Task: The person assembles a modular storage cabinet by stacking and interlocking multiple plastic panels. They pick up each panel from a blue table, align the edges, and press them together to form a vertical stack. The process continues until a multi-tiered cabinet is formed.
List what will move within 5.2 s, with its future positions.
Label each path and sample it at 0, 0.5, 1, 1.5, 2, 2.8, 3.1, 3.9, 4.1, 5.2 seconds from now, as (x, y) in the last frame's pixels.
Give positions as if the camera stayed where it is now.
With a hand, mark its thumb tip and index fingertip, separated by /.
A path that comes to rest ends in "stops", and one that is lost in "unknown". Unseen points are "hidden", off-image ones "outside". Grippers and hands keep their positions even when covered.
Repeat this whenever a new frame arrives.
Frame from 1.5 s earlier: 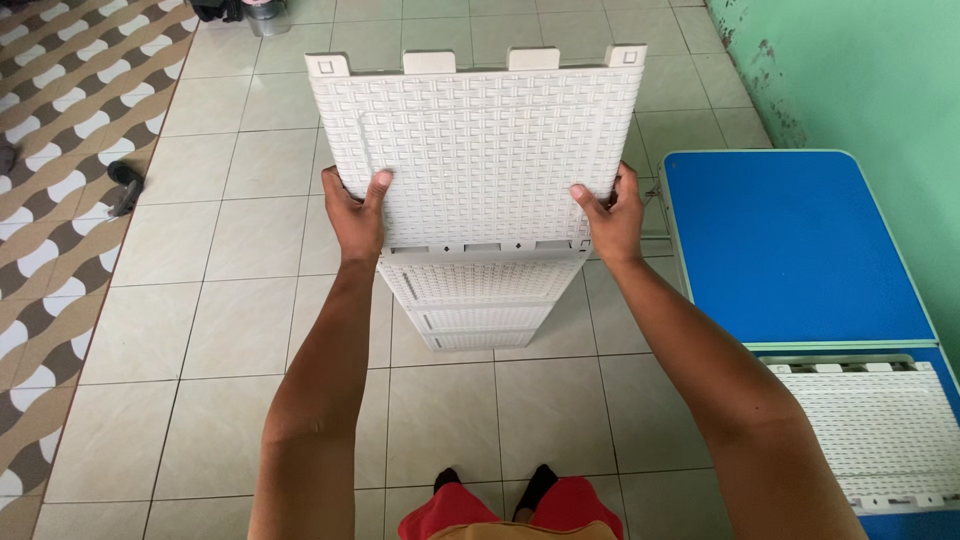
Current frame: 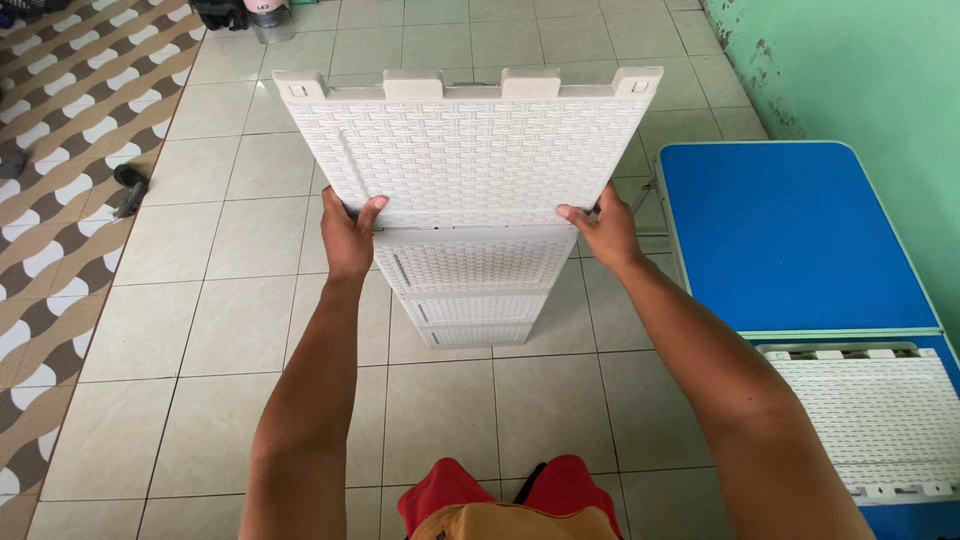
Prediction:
white woven plastic panel: (468, 154) (476, 175) (478, 240) stops
white woven plastic panel: (873, 422) (873, 422) (873, 422) (873, 422) (888, 446) (895, 436) outside outside (853, 528) (174, 535)
left hand: (385, 193)/(354, 186) (412, 227)/(351, 208) (696, 305)/(703, 276) (885, 403)/(913, 373) (815, 400)/(824, 373) (845, 406)/(857, 356) (918, 373)/(899, 339) (705, 402)/(711, 390) (599, 374)/(604, 381) (93, 354)/(114, 373)
right hand: (558, 207)/(583, 178) (573, 228)/(601, 200) (724, 336)/(791, 304) (941, 473)/outside (854, 509)/outside (892, 510)/(913, 528) outside outside outside outside

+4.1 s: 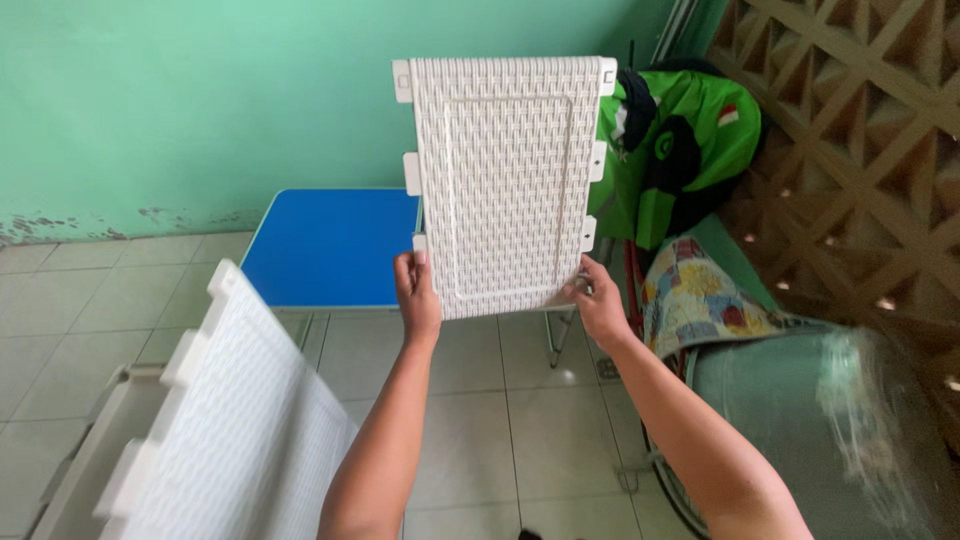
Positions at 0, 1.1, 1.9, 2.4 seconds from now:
white woven plastic panel: (506, 186) outside outside outside
left hand: (423, 254)/(427, 259) outside outside outside
right hand: (566, 287)/(576, 254) outside outside outside

